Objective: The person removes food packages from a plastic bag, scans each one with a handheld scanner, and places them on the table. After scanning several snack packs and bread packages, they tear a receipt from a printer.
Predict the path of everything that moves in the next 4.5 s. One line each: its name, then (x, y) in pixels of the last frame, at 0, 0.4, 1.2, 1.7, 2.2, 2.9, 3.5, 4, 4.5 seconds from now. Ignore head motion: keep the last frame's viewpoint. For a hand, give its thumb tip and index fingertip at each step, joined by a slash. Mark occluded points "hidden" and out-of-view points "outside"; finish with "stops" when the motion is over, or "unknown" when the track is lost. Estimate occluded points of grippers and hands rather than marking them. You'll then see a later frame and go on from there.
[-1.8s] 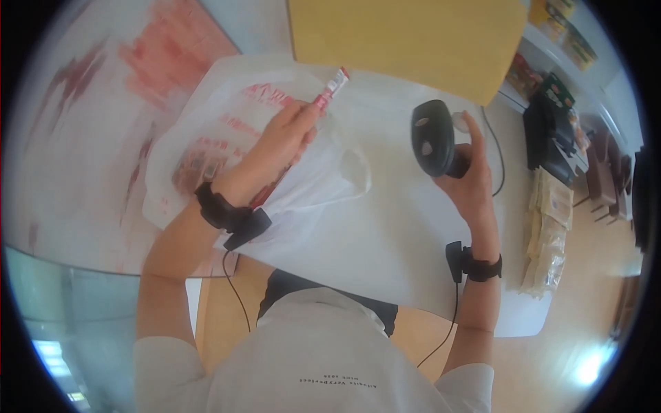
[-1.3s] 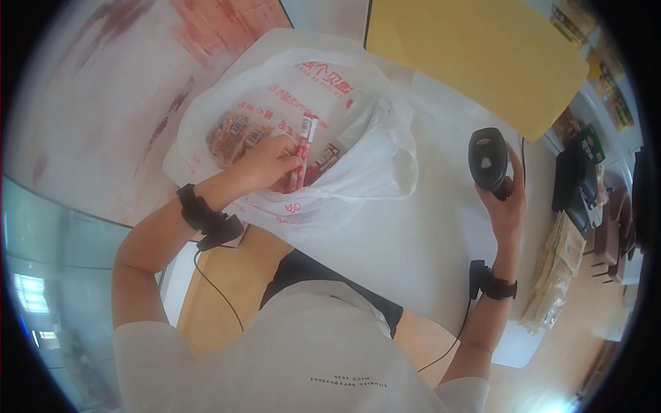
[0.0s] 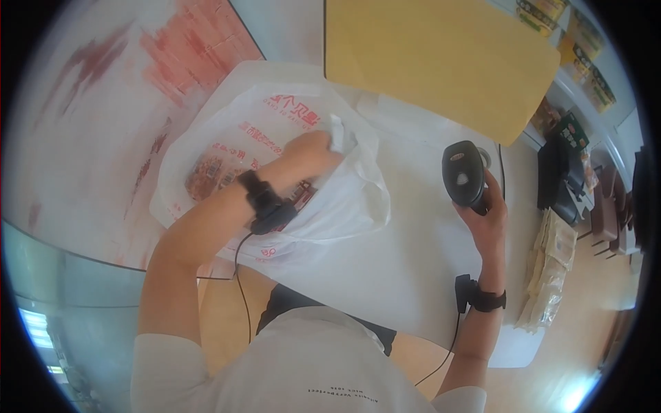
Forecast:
black handheld barcode scanner: (466, 178) (468, 176) (457, 202) (463, 191) (470, 181) (471, 182) (471, 181) (468, 182) (483, 188)
silver-white snack pouch: (339, 135) (338, 128) (405, 137) (377, 138) (245, 186) (268, 204) (264, 208) stops
silver-white snack pouch: hidden hidden hidden hidden (320, 153) (320, 153) (337, 141) (306, 121) (390, 133)
left hand: (333, 160)/(323, 152) (326, 118)/(329, 108) (408, 130)/(419, 121) (376, 135)/(390, 122) (236, 192)/(242, 178) (241, 227)/(225, 230) (331, 167)/(316, 160) (294, 110)/(292, 113) (383, 117)/(385, 116)
right hand: (459, 202)/(480, 167) (465, 198)/(477, 172) (460, 216)/(472, 203) (456, 213)/(474, 172) (461, 199)/(485, 158) (462, 199)/(484, 159) (463, 201)/(485, 163) (462, 204)/(480, 168) (478, 213)/(485, 191)

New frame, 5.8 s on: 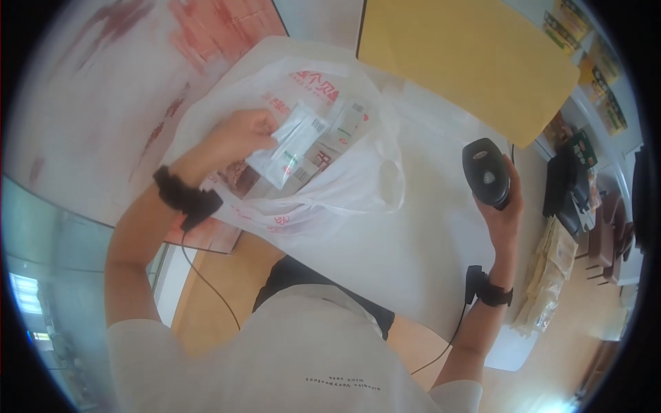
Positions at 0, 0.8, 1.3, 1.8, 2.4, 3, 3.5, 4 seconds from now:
black handheld barcode scanner: (486, 173) (483, 176) (482, 175) (481, 176) (481, 176) (499, 175) (498, 189) (487, 190)
silver-white snack pouch: (289, 145) (295, 169) (301, 164) (315, 170) stops
silver-white snack pouch: (346, 124) (346, 124) (346, 124) (346, 124) (333, 120) (392, 109) (438, 117) (441, 123)
left hand: (272, 144)/(272, 138) (279, 180)/(277, 183) (276, 201)/(282, 196) (296, 190)/(293, 181) (341, 128)/(333, 125) (390, 111)/(391, 105) (436, 120)/(435, 108) (441, 129)/(440, 118)
right hand: (480, 191)/(507, 153) (476, 193)/(500, 156) (476, 193)/(499, 157) (475, 194)/(497, 160) (475, 197)/(493, 164) (488, 194)/(508, 165) (493, 212)/(502, 195) (486, 206)/(497, 199)

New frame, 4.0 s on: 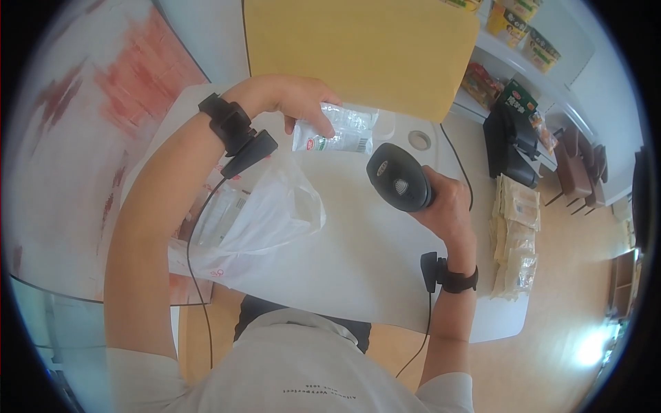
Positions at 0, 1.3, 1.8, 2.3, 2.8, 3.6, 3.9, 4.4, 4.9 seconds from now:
black handheld barcode scanner: (400, 179) (394, 168) (397, 177) (402, 168) (411, 162) (411, 162) (411, 162) (411, 162) (389, 161)
silver-white snack pouch: (335, 129) (214, 209) (228, 215) hidden hidden hidden hidden hidden hidden
pale yellow bread package: (519, 203) (519, 203) (519, 203) (519, 203) (520, 204) (508, 193) (472, 185) (349, 215) (274, 159)
left hand: (331, 136)/(333, 124) (211, 243)/(203, 236) (219, 223)/(210, 216) (454, 236)/(446, 231) (504, 194)/(499, 181) (515, 188)/(510, 178) (462, 190)/(451, 167) (335, 207)/(338, 208) (265, 178)/(273, 159)
right hand: (406, 193)/(417, 183) (401, 191)/(420, 146) (396, 197)/(411, 156) (393, 187)/(407, 148) (409, 177)/(420, 151) (458, 208)/(467, 192) (480, 203)/(474, 187) (405, 216)/(403, 197) (398, 181)/(397, 156)

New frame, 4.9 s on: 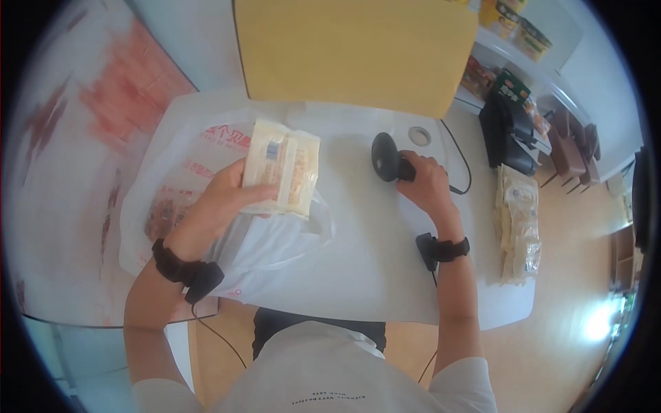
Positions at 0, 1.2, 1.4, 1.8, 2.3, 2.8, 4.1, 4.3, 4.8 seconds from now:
black handheld barcode scanner: (395, 161) (389, 167) (390, 163) (398, 171) (397, 176) (405, 179) (396, 175) (394, 175) (388, 182)
pale yellow bread package: (281, 169) (322, 145) (270, 145) (232, 172) (263, 171) (269, 175) stops
pale yellow bread package: hidden hidden hidden (525, 248) (525, 248) (524, 235) (297, 181) (294, 168) (318, 135)
left hand: (274, 191)/(279, 170) (315, 166)/(318, 142) (268, 165)/(268, 137) (222, 167)/(229, 164) (257, 175)/(257, 166) (255, 166)/(256, 158) (297, 200)/(299, 169) (296, 194)/(299, 160) (312, 131)/(316, 131)
right hand: (404, 180)/(401, 155) (388, 186)/(396, 171) (390, 187)/(399, 163) (402, 193)/(409, 145) (400, 198)/(407, 155) (504, 239)/(539, 216) (406, 204)/(408, 159) (404, 193)/(402, 165) (396, 200)/(400, 182)

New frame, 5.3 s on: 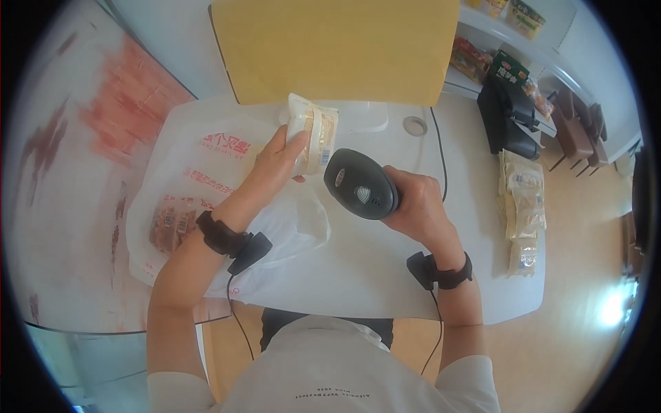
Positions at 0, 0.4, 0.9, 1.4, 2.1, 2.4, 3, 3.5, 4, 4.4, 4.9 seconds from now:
black handheld barcode scanner: (362, 185) (373, 175) (394, 161) (406, 167) (406, 167) (406, 167) (392, 161) (378, 168) (361, 181) (360, 175) (398, 163)
pale yellow bread package: (312, 136) (256, 138) (236, 161) (251, 170) (256, 170) stops
pale yellow bread package: (524, 256) (524, 256) (524, 256) (524, 256) (468, 269) (351, 221) (271, 155) (293, 130) (307, 132) (299, 132) (204, 163)
left hand: (305, 131)/(307, 128) (244, 130)/(255, 128) (227, 150)/(236, 155) (249, 158)/(248, 150) (292, 185)/(298, 170) (350, 226)/(356, 209) (256, 135)/(272, 144) (284, 116)/(291, 126) (297, 116)/(301, 126) (287, 118)/(293, 130) (203, 154)/(207, 152)
right hand: (375, 200)/(380, 187) (387, 201)/(391, 137) (399, 184)/(411, 131) (437, 209)/(467, 161) (463, 290)/(494, 253) (354, 261)/(365, 187) (402, 181)/(399, 155) (387, 189)/(390, 167) (371, 195)/(379, 180) (374, 198)/(375, 162) (403, 186)/(411, 134)

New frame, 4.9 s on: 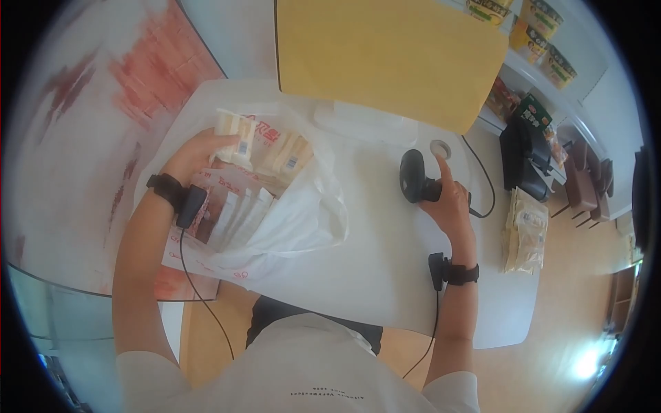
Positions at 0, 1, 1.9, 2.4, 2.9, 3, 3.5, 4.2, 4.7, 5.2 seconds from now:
black handheld barcode scanner: (422, 181) (434, 189) (434, 189) (419, 184) (423, 172) (419, 177) (411, 188) (426, 179) stops
pale yellow bread package: (236, 140) (282, 146) (282, 146) (282, 146) (282, 146) (282, 146) (282, 146) (282, 146) (282, 146) hidden
pale yellow bread package: (529, 232) (530, 229) (406, 199) (336, 162) (356, 141) (362, 139) (382, 147) (296, 134) (256, 144) (292, 147)
left hand: (238, 131)/(240, 131) (247, 133)/(244, 116) (382, 217)/(386, 205) (322, 179)/(325, 162) (336, 163)/(333, 142) (340, 161)/(335, 141) (356, 170)/(352, 143) (279, 134)/(286, 130) (244, 137)/(246, 140) (280, 139)/(284, 139)
right hand: (422, 203)/(438, 156) (512, 239)/(551, 222) (371, 235)/(406, 161) (420, 205)/(425, 174) (424, 195)/(433, 175) (418, 201)/(429, 178) (409, 206)/(422, 194) (425, 202)/(441, 156) (426, 205)/(440, 164) (426, 205)/(438, 167)

